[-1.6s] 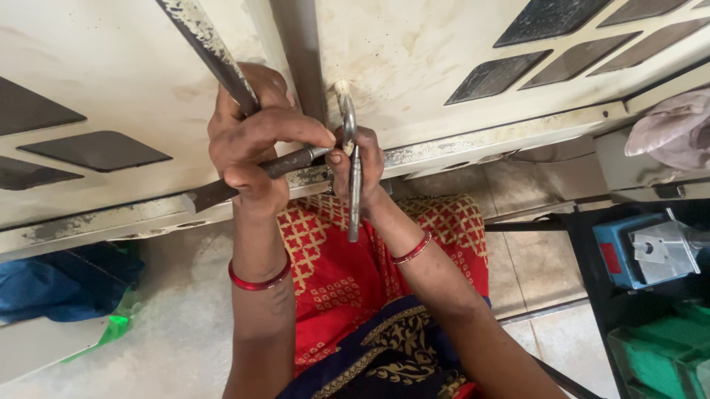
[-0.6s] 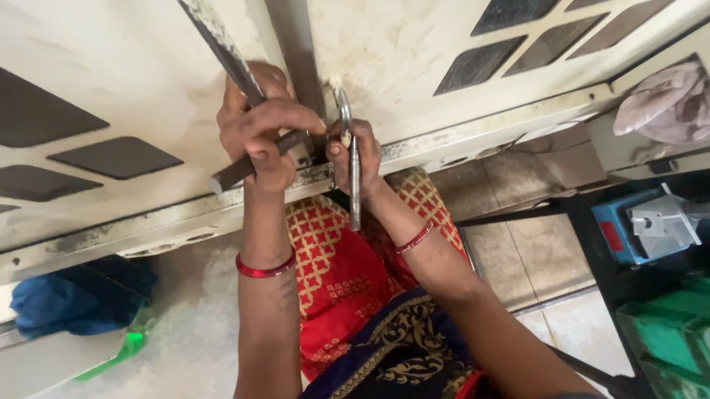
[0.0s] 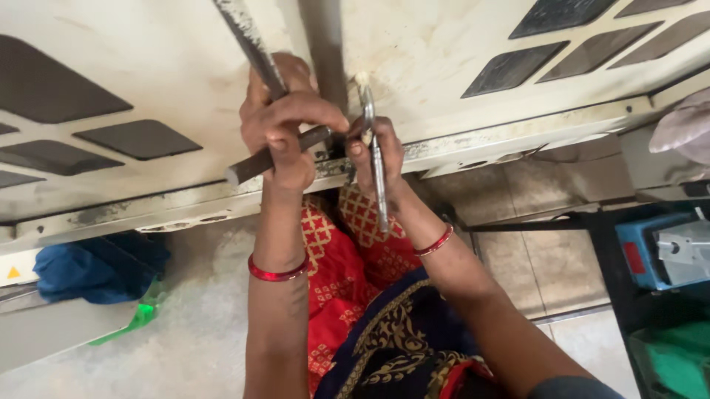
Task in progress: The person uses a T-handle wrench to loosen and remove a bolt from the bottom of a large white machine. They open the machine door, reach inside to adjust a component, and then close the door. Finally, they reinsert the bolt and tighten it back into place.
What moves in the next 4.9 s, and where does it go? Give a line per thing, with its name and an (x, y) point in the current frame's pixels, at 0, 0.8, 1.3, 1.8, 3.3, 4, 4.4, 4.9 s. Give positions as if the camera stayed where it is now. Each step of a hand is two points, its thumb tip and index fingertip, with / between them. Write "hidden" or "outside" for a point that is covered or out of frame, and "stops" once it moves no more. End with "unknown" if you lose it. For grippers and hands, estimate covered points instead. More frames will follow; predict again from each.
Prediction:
white sliding door with rectangular windows: (155, 100) (173, 97) (159, 111) (155, 117) (72, 130) (67, 136) (63, 139) (63, 142)
dark metal rod with stepped tip: (277, 154) (284, 155) (277, 158) (274, 162) (159, 189) (148, 193) stops
left hand: (270, 152)/(337, 121) (276, 150)/(339, 112) (277, 150)/(340, 111) (272, 161)/(339, 115) (114, 187)/(208, 136) (97, 197)/(198, 143) stops

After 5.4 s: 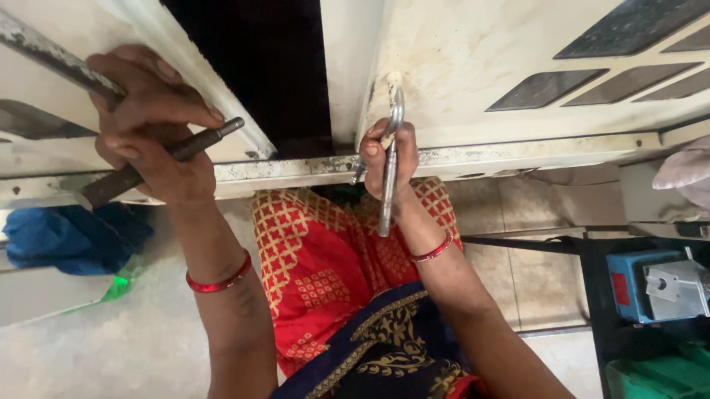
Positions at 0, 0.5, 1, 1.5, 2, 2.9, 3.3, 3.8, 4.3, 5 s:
white sliding door with rectangular windows: (78, 89) (89, 95) (91, 96) (88, 97) (86, 97) (91, 99) (90, 99) (89, 101) (86, 101) (81, 100)
left hand: (111, 159)/(215, 117) (116, 155)/(215, 116) (124, 153)/(221, 115) (114, 155)/(218, 114) (119, 152)/(219, 111) (117, 155)/(218, 115) (118, 155)/(217, 113) (120, 154)/(219, 112) stops

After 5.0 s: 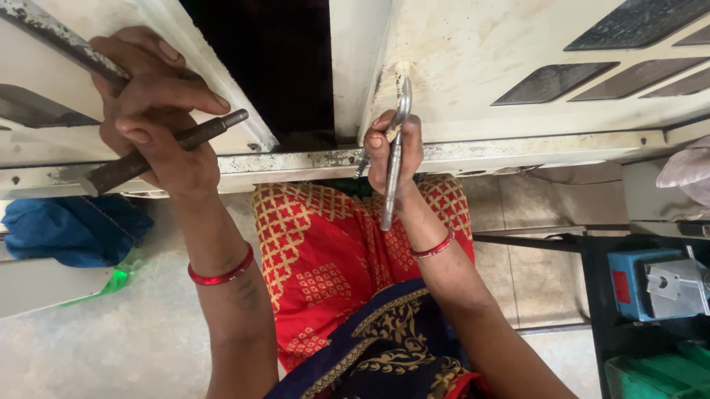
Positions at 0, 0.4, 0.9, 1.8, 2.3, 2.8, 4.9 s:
white sliding door with rectangular windows: (78, 84) (79, 84) (78, 79) (27, 108) outside outside outside
white sliding door with diamond windows: (541, 67) (542, 67) (542, 67) (692, 62) outside hidden hidden
dark metal rod with stepped tip: (165, 151) (165, 150) (168, 147) outside outside (71, 58) (162, 134)
shiny steel pin: (392, 183) (392, 183) (396, 186) (556, 170) (638, 174) (294, 156) hidden
left hand: (122, 139)/(221, 102) (124, 134)/(219, 102) (133, 132)/(223, 102) outside outside (76, 24)/(81, 17) (160, 128)/(142, 116)
right hand: (379, 136)/(387, 123) (379, 136)/(386, 123) (380, 136)/(382, 131) (586, 115)/(576, 107) (698, 116)/outside (284, 153)/(284, 147) unknown

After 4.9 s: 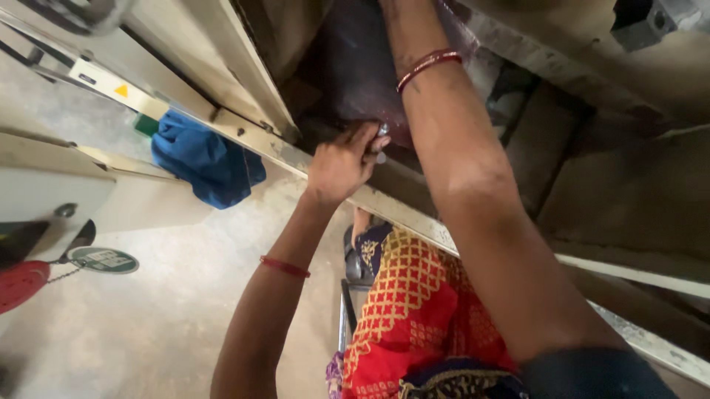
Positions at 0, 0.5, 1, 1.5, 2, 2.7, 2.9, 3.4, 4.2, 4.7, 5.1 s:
dark metal rod with stepped tip: (378, 154) (382, 158) (380, 153) (496, 284) (708, 372) outside outside hidden hidden hidden hidden
machined steel pin: (383, 131) (386, 134) (386, 131) (513, 265) outside outside (612, 344) (575, 359) (578, 365) (565, 361) (566, 356)
machined steel pin: hidden hidden hidden hidden outside outside (672, 381) (630, 391) outside (624, 398) (620, 386)
left hand: (381, 147)/(376, 127) (378, 153)/(379, 130) (376, 152)/(380, 127) (526, 274)/(523, 255) outside outside (611, 351)/(627, 343) (586, 376)/(606, 367) (590, 378)/(612, 369) (574, 376)/(599, 367) (580, 370)/(597, 355)

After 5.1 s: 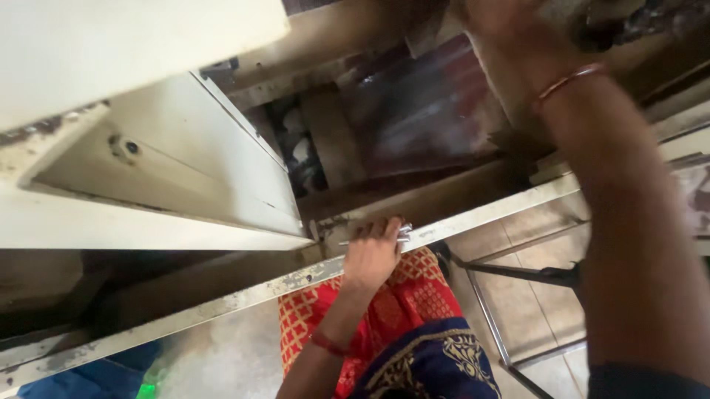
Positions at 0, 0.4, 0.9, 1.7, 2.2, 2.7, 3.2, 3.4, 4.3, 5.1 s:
white sliding door with diamond windows: (682, 139) (682, 139) (682, 139) (667, 143) (652, 131) (485, 163) (383, 230) (376, 233) (414, 198) (376, 152)
machined steel pin: (379, 241) (374, 233) (375, 228) (367, 224) (366, 221) (286, 278) outside outside outside (88, 315)
machined steel pin: (388, 232) (380, 221) (381, 216) (374, 222) (373, 222) (279, 285) outside outside hidden (49, 355)
left hand: (397, 239)/(392, 220) (394, 230)/(391, 212) (396, 226)/(389, 210) (385, 225)/(381, 205) (384, 226)/(379, 204) (294, 272)/(291, 258) outside outside outside (101, 292)/(91, 285)
right hand: (477, 18)/outside outside outside outside (638, 171)/(629, 147) (413, 225)/(418, 196) (322, 253)/(325, 210) (314, 256)/(318, 214) (332, 243)/(334, 216) (300, 223)/(306, 203)

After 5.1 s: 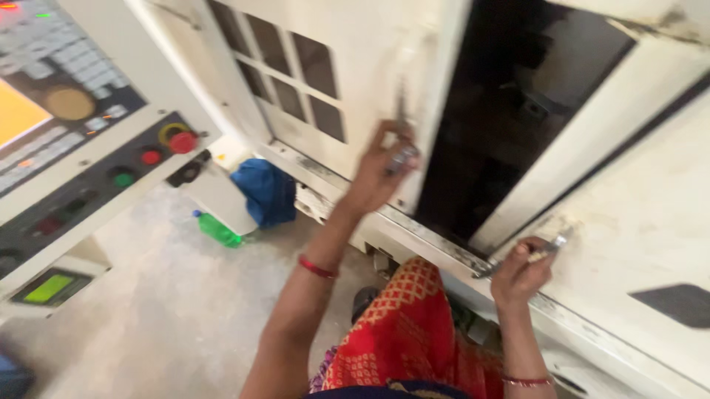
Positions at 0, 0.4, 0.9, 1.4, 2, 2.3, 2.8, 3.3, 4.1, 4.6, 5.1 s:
white sliding door with rectangular windows: (338, 83) (408, 90) (428, 95) (439, 67) (424, 58) (434, 76) (435, 84) (448, 92) (415, 139) stops
white sliding door with diamond windows: (638, 255) (601, 233) (596, 230) (603, 217) (620, 239) (641, 258) (695, 221) outside (622, 249) stops
machined steel pin: (397, 163) (484, 192) (533, 207) (533, 205) (554, 218) (550, 238) (524, 219) (522, 224) (397, 258) (402, 282) (382, 286)
machined steel pin: (405, 156) (490, 185) (539, 200) (539, 199) (562, 212) (559, 232) (534, 211) (534, 217) (402, 253) (411, 282) (392, 287)
left hand: (419, 159)/(416, 152) (502, 199)/(508, 180) (546, 219)/(554, 198) (541, 217)/(548, 198) (550, 227)/(564, 203) (550, 241)/(563, 225) (542, 217)/(543, 198) (540, 221)/(540, 208) (408, 252)/(416, 264) (402, 294)/(408, 293) (383, 279)/(394, 284)
right hand: (523, 243)/(527, 238) (522, 225)/(534, 220) (501, 210)/(539, 199) (494, 207)/(539, 198) (520, 223)/(552, 222) (514, 237)/(537, 230) (513, 247)/(533, 233) (525, 243)/(531, 220) (415, 293)/(405, 282) (410, 308)/(401, 313) (398, 310)/(401, 299)

